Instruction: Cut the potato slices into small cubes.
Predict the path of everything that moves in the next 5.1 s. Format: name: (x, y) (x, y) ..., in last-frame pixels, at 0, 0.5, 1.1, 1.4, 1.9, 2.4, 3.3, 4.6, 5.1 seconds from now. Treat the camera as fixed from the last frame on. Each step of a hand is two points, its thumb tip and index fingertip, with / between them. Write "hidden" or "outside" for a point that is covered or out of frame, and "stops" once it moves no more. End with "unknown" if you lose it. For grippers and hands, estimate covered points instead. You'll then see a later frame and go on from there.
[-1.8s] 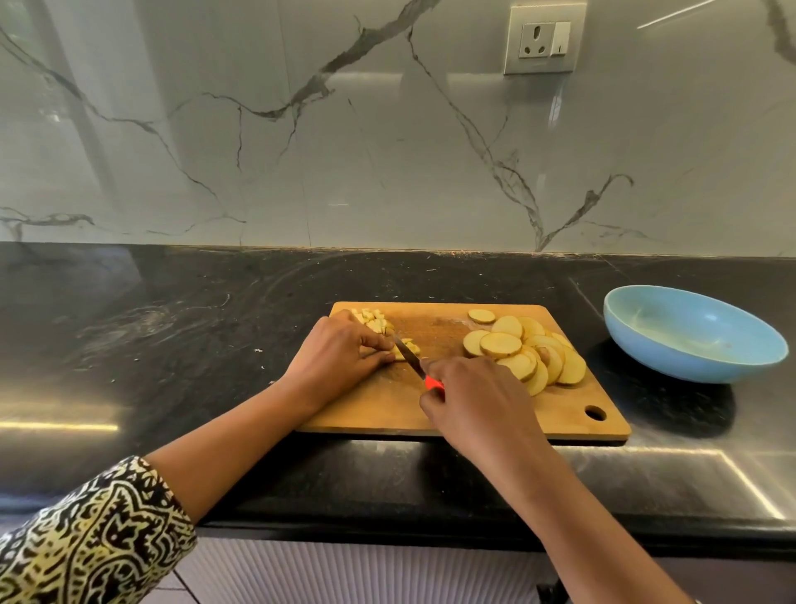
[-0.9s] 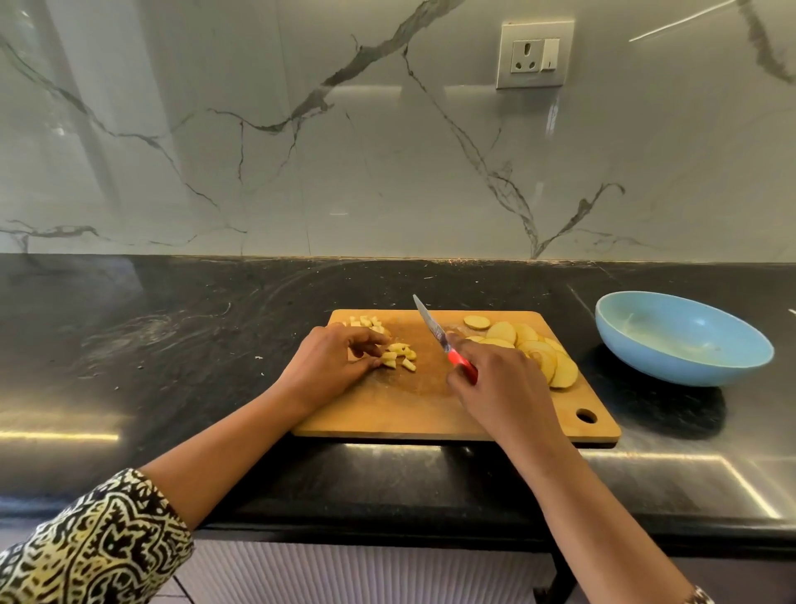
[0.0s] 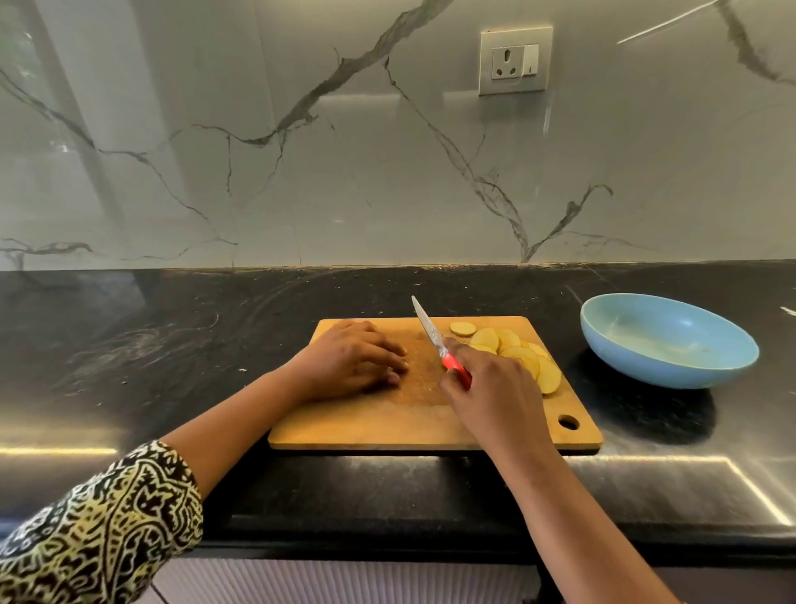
red-handled knife: (445, 355) (454, 353) (521, 334) (517, 335) (421, 386) (414, 380) (419, 386) (418, 413) (424, 387)
bunch of diced potato pieces: (379, 352) (371, 337) hidden hidden hidden hidden hidden hidden hidden
small round potato slice: (463, 329) (463, 329) (463, 325) (428, 319) (386, 375) stops
left hand: (397, 378)/(404, 367) (362, 348)/(372, 335) (465, 335)/(478, 319) (429, 331)/(445, 303) (370, 392)/(388, 373) (376, 395)/(388, 382) (372, 395)/(384, 380) (369, 389)/(385, 383) (372, 388)/(383, 379)
right hand: (439, 355)/(445, 309) (445, 356)/(451, 313) (516, 339)/(524, 301) (509, 342)/(518, 303) (418, 383)/(408, 349) (409, 376)/(406, 368) (408, 385)/(397, 362) (415, 414)/(396, 371) (419, 391)/(410, 352)

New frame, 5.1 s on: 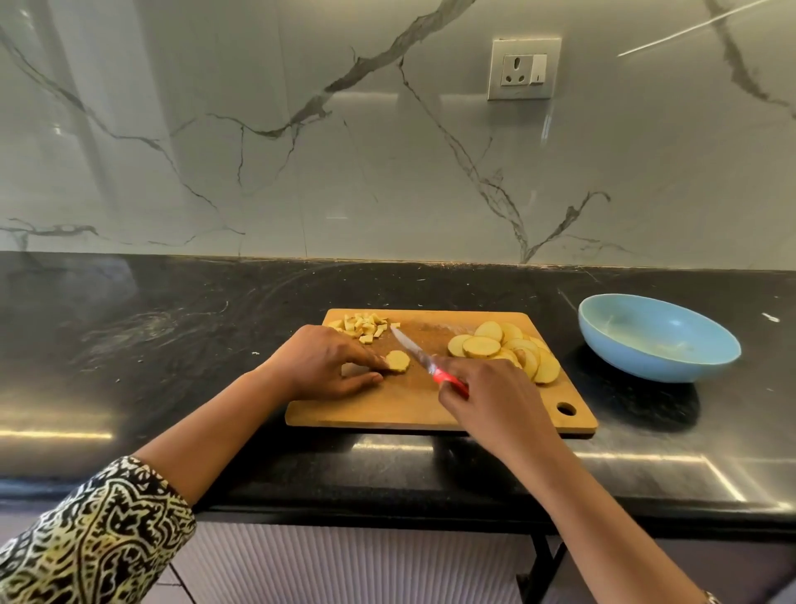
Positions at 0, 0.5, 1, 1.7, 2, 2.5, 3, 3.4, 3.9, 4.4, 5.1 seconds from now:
red-handled knife: (434, 371) (455, 359) (444, 376) (437, 375) (436, 368) (408, 361) (420, 373) (415, 378) (450, 348) (452, 350) (458, 349)
small round potato slice: (397, 361) (403, 357) (398, 353) (400, 353) (400, 353) (402, 353) (400, 353) (401, 353) (395, 351) (400, 351) (381, 332)
left hand: (386, 370)/(393, 364) (397, 361)/(412, 347) (393, 356)/(396, 336) (399, 356)/(399, 345) (400, 355)/(399, 344) (401, 354)/(402, 347) (392, 353)/(390, 342) (394, 351)/(391, 344) (394, 347)/(389, 322) (388, 341)/(384, 330) (397, 332)/(402, 324)
right hand: (430, 375)/(422, 339) (451, 370)/(451, 334) (435, 370)/(429, 339) (424, 371)/(425, 335) (425, 368)/(426, 332) (402, 373)/(398, 360) (411, 369)/(405, 335) (403, 378)/(398, 356) (447, 360)/(446, 323) (453, 365)/(451, 327) (454, 355)/(458, 316)

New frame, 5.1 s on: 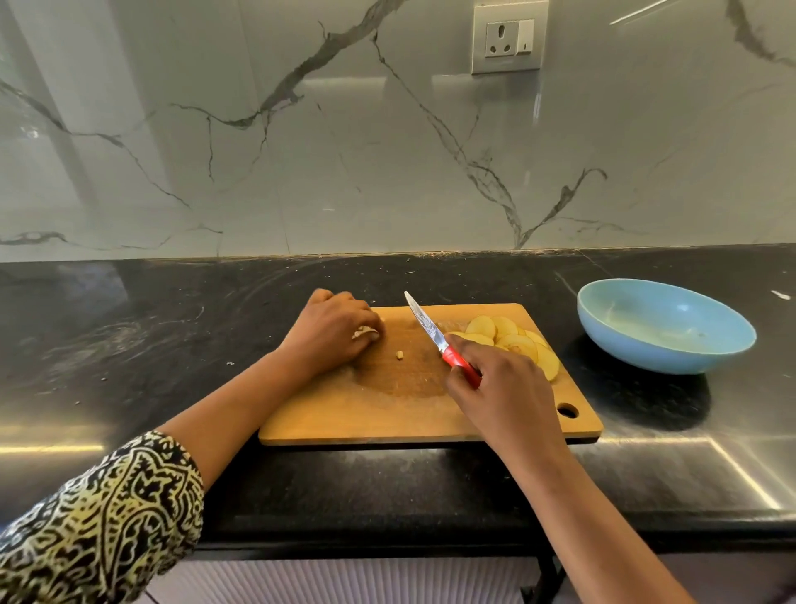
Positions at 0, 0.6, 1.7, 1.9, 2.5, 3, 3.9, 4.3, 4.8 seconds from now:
red-handled knife: (446, 351) (458, 342) (506, 324) (434, 361) (429, 381) (421, 367) (429, 376) (435, 391) (432, 363)
round potato slice: (474, 340) hidden (393, 352) (382, 372) stops
left hand: (382, 333)/(389, 323) (362, 317)/(367, 306) (381, 370)/(401, 336) (362, 371)/(377, 324) (383, 381)/(384, 369) (377, 383)/(384, 370) (376, 382)/(383, 371) (376, 381)/(381, 372) (368, 379)/(378, 374)
right hand: (442, 358)/(446, 314) (458, 352)/(458, 311) (506, 339)/(506, 299) (431, 378)/(428, 331) (422, 380)/(411, 346) (411, 367)/(401, 343) (421, 378)/(407, 350) (435, 397)/(415, 378) (431, 355)/(411, 335)

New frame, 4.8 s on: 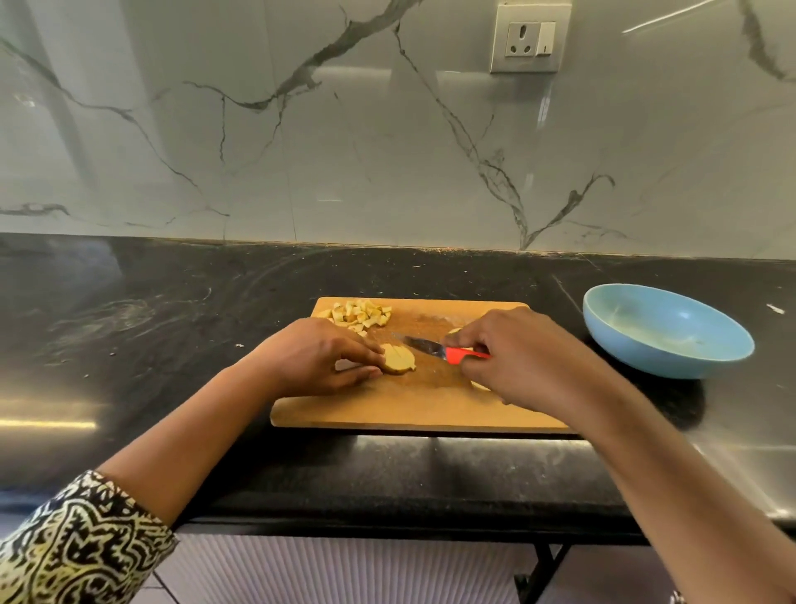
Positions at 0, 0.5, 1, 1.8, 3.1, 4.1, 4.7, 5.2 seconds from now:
red-handled knife: (446, 354) (419, 357) (470, 389) (408, 369) (476, 387) (443, 375) (454, 399) (432, 374)
left hand: (382, 367)/(388, 363) (379, 377)/(391, 370) (378, 375)/(397, 363) (374, 377)/(390, 365) (402, 358)/(403, 335) (399, 353)/(396, 340) (401, 353)/(394, 348) (397, 356)/(389, 346)
right hand: (447, 346)/(426, 326) (416, 360)/(410, 348) (473, 381)/(445, 372) (399, 372)/(397, 361) (473, 387)/(462, 373) (439, 375)/(426, 354) (451, 403)/(443, 394) (425, 373)/(416, 350)

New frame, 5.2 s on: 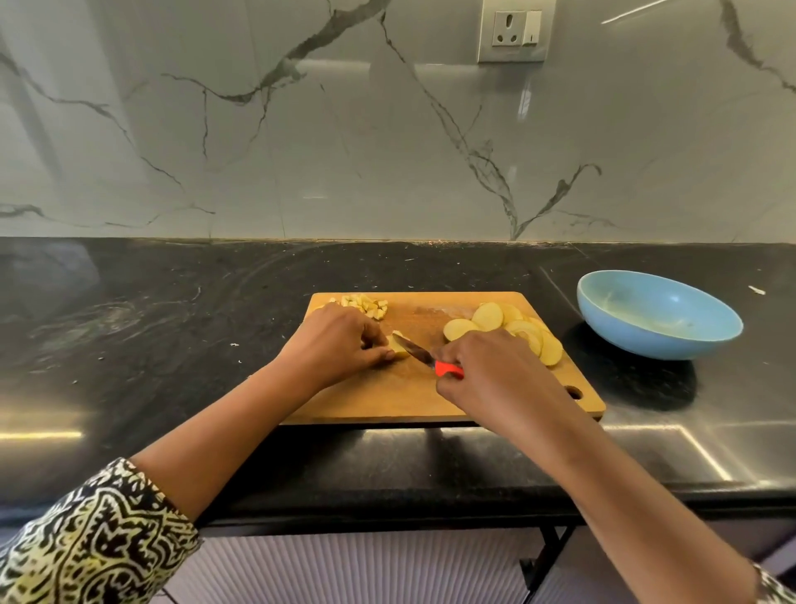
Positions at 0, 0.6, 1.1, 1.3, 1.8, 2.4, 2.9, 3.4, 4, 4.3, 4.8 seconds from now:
red-handled knife: (435, 365) (445, 398) (427, 371) (407, 361) (448, 395) (403, 368) (434, 376) (408, 328) (408, 346) (407, 351) (430, 330)
left hand: (397, 349)/(388, 340) (399, 349)/(389, 344) (390, 351)/(385, 340) (393, 349)/(387, 338) (379, 357)/(380, 340) (379, 345)/(381, 335) (373, 348)/(374, 329) (377, 317)/(378, 305) (385, 325)/(389, 319) (381, 337)/(395, 328) (356, 311)/(374, 297)
right hand: (428, 364)/(418, 342) (433, 403)/(421, 381) (420, 371)/(408, 345) (393, 365)/(393, 350) (440, 393)/(423, 361) (394, 368)/(387, 346) (430, 378)/(416, 346) (417, 332)/(403, 315) (416, 347)/(401, 331) (418, 355)/(400, 336) (430, 340)/(426, 304)

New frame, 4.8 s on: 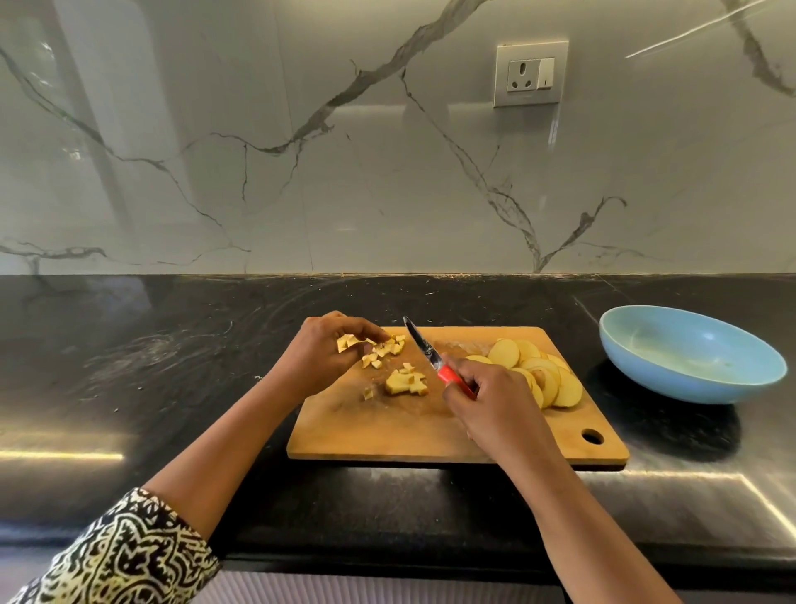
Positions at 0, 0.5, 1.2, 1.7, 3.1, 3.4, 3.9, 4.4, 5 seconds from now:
red-handled knife: (442, 367) (462, 342) (466, 347) (464, 351) (464, 353) (492, 344) (528, 349) (530, 348) (523, 352)
round potato slice: (405, 381) (411, 381) (409, 381) (374, 358) (374, 357) (379, 359) (393, 357) hidden hidden
left hand: (371, 347)/(388, 333) (388, 381)/(414, 374) (410, 386)/(426, 367) (366, 327)/(377, 312) (374, 369)/(382, 356) (365, 338)/(379, 323) (410, 365)/(414, 341) (501, 370)/(495, 363) (473, 342)/(473, 338)
right hand: (441, 377)/(439, 341) (462, 352)/(461, 319) (464, 357)/(465, 322) (460, 360)/(463, 325) (461, 364)/(465, 326) (491, 355)/(495, 318) (528, 359)/(530, 323) (531, 357)/(532, 321) (524, 361)/(524, 325)

